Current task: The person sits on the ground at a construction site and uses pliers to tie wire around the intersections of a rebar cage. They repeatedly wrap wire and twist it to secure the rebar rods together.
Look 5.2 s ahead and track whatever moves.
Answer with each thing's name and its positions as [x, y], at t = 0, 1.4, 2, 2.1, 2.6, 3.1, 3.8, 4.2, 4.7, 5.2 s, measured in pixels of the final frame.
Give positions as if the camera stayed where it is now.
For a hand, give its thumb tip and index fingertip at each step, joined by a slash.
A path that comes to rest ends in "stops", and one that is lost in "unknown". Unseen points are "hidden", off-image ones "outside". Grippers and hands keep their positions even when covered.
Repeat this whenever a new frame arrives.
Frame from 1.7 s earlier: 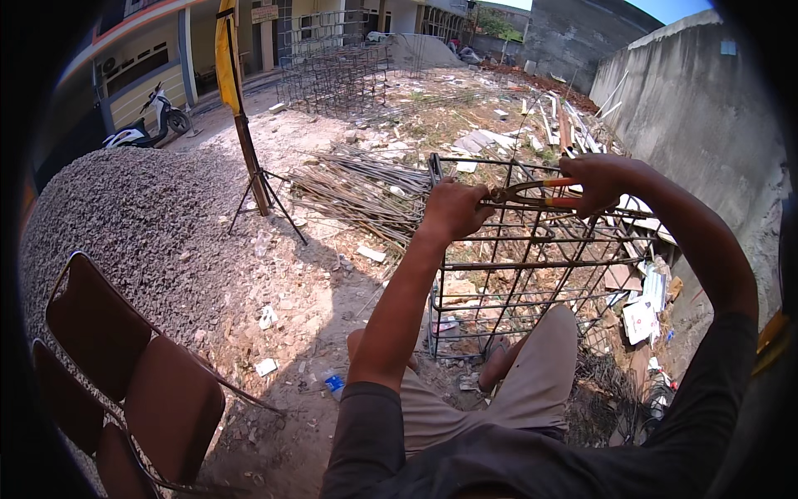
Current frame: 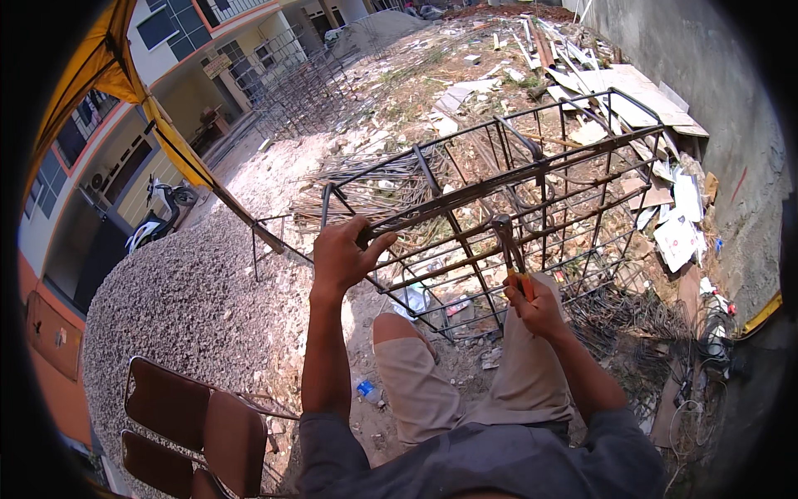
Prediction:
pliers with orange handles: [514, 258] [457, 233] [472, 243] [457, 241] [437, 255] [456, 259] [479, 397] [491, 403] stops
rebar cage with long rods: [499, 218] [504, 202] [511, 208] [507, 207] [502, 207] [503, 207] [497, 210] [494, 210] [499, 201] [502, 199]
thin tie wire: hidden hidden hidden hidden hidden hidden hidden hidden [428, 202] [430, 278]
left hand: [393, 239]/[365, 240] [439, 210]/[419, 205] [450, 237]/[425, 205] [443, 239]/[422, 199] [442, 231]/[440, 222] [425, 217]/[428, 211] [429, 187]/[423, 190] [422, 189]/[419, 190] [423, 187]/[422, 188] [432, 202]/[420, 182]
right hand: [508, 293]/[509, 287] [472, 242]/[472, 227] [457, 272]/[459, 272] [449, 277]/[445, 279] [435, 288]/[423, 295] [463, 302]/[442, 284] [501, 412]/[500, 391] [456, 275]/[457, 257] [420, 214]/[428, 209] [434, 292]/[431, 283]

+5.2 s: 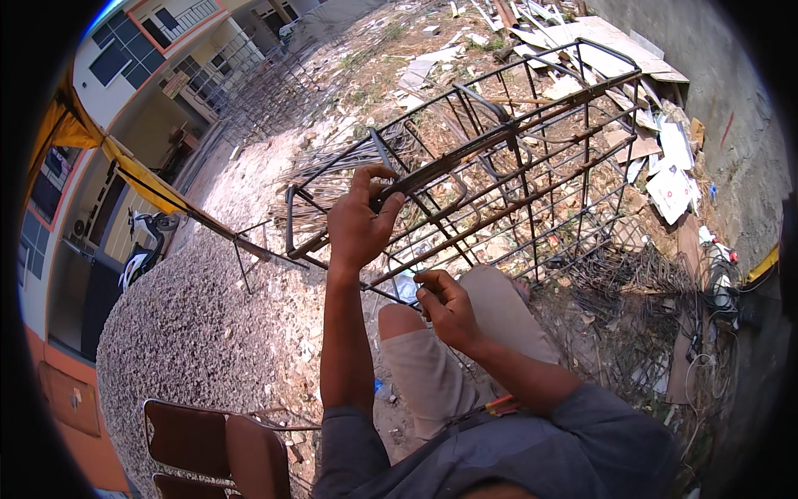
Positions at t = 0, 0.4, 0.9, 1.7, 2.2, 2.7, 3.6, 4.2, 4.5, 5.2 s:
thin tie wire: [414, 277] [402, 221] [415, 207] [404, 168] [407, 186] [419, 199] [413, 204] [411, 195] [409, 183] [408, 196]
left hand: [401, 197]/[385, 177] [401, 197]/[379, 178] [404, 203]/[394, 188] [408, 201]/[396, 190] [410, 199]/[397, 191] [408, 196]/[398, 187] [408, 198]/[397, 192] stops
right hand: [420, 292]/[417, 283] [407, 233]/[401, 227] [423, 215]/[427, 210] [406, 152]/[415, 149] [415, 182]/[423, 178] [427, 207]/[433, 202] [417, 213]/[421, 207] [419, 199]/[415, 196] [417, 186]/[419, 181] [419, 201]/[418, 197]

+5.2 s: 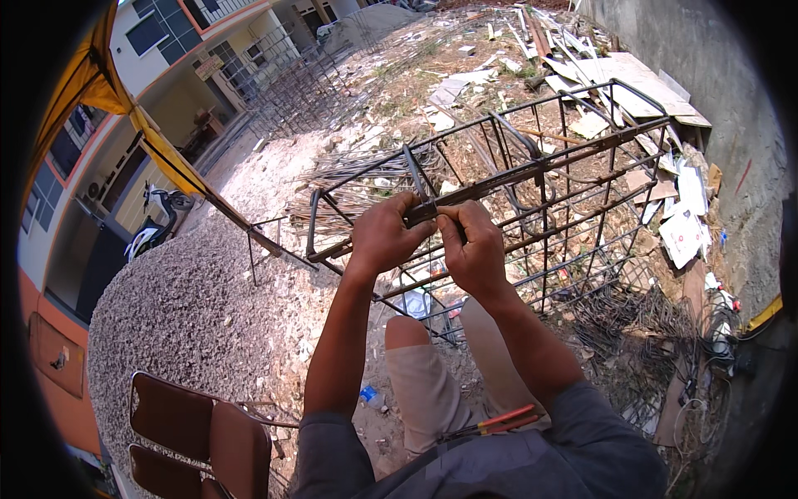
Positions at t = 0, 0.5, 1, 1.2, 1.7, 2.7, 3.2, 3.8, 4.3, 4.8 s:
pliers with orange handles: [494, 424] [494, 424] [494, 424] [494, 424] [494, 424] [469, 429] [476, 321] [455, 278] [455, 268] [462, 264]
thin tie wire: [435, 212] [438, 217] [438, 217] [442, 234] [440, 213] stops
left hand: [433, 225]/[418, 209] [431, 209]/[419, 219] [435, 208]/[413, 201] [435, 208]/[415, 205] [435, 204]/[414, 203] [437, 197]/[419, 192] stops
right hand: [445, 218]/[444, 215] [442, 226]/[445, 220] [430, 231]/[437, 216] [434, 225]/[440, 218] [437, 214]/[433, 228] [484, 433]/[483, 423] [471, 349]/[460, 330] [454, 310]/[448, 300] [454, 303]/[450, 288] [465, 293]/[468, 282]

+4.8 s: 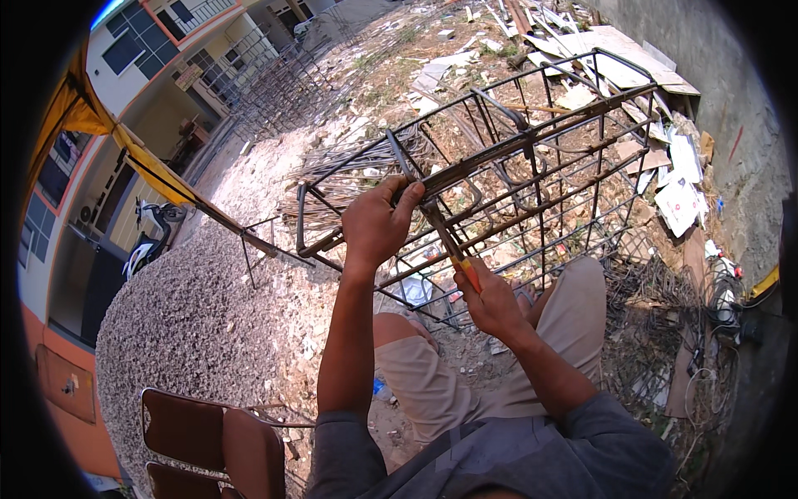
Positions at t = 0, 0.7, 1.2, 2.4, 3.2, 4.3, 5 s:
pliers with orange handles: [453, 247] [464, 247] [496, 208] [460, 238] [460, 252] [444, 267] [441, 268]
rebar cage with long rods: [487, 191] [485, 193] [486, 193] [479, 201] [481, 201] [472, 202] [474, 197]
left hand: [419, 186]/[407, 183] [418, 186]/[406, 182] [422, 198]/[410, 180] [419, 198]/[406, 179] [420, 204]/[407, 186] [412, 206]/[407, 186] [413, 193]/[408, 180]
right hand: [460, 277]/[462, 265] [493, 284]/[502, 248] [545, 224]/[522, 195] [479, 263]/[487, 254] [479, 290]/[485, 257] [447, 302]/[457, 281] [482, 279]/[438, 294]

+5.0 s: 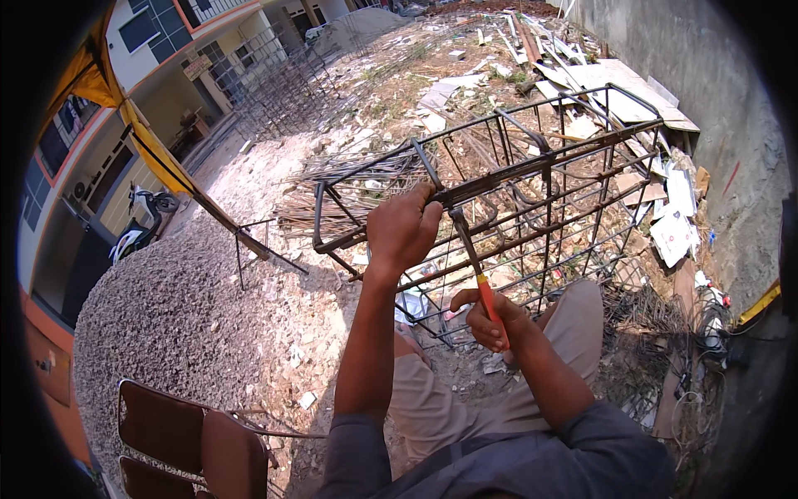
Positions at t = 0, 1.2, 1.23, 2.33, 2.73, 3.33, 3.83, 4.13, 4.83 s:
pliers with orange handles: [479, 277] [494, 255] [492, 252] [590, 131] [494, 77] [533, 155] [568, 195] [611, 177] [543, 163]
rebar cage with long rods: [495, 215] [497, 220] [496, 220] [494, 218] [470, 170] [498, 180] [530, 222] [538, 216] [532, 223]
left hand: [438, 205]/[431, 192] [474, 234]/[431, 219] [473, 236]/[434, 222] [435, 196]/[425, 202] [435, 212]/[423, 217] [452, 262]/[444, 279] [443, 217]/[452, 230] [465, 227]/[479, 234] [489, 205]/[481, 230]
right hand: [500, 294]/[453, 307] [491, 282]/[486, 281] [490, 281]/[485, 279] [578, 146]/[575, 149] [501, 92]/[521, 94] [539, 155]/[558, 161] [578, 194]/[590, 193] [596, 176]/[612, 191] [529, 162]/[539, 167]

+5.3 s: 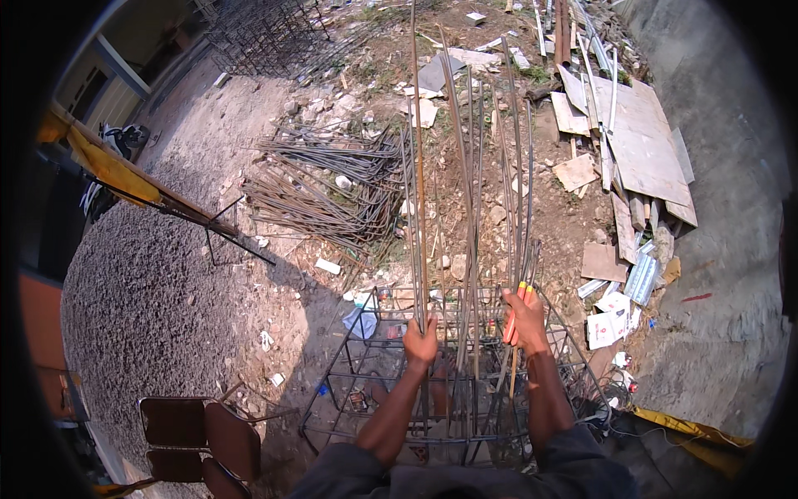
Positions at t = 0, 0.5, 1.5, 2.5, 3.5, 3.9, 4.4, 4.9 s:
pliers with orange handles: [522, 293] [515, 243] [493, 334] [472, 370] [454, 371] stops
rebar cage with long rods: [459, 337] [457, 264] [453, 317] [444, 330] [437, 307] [447, 311] [447, 309] [447, 324]
left hand: [434, 317]/[425, 325] [430, 240]/[424, 249] [445, 315]/[431, 302] [420, 321]/[420, 318] [432, 326]/[431, 325] [432, 329]/[431, 328] [438, 329]/[438, 330] [418, 337]/[416, 337]
right hand: [505, 292]/[514, 295] [497, 238]/[507, 242] [486, 320]/[493, 325] [473, 360]/[472, 359] [461, 358]/[455, 358] stops

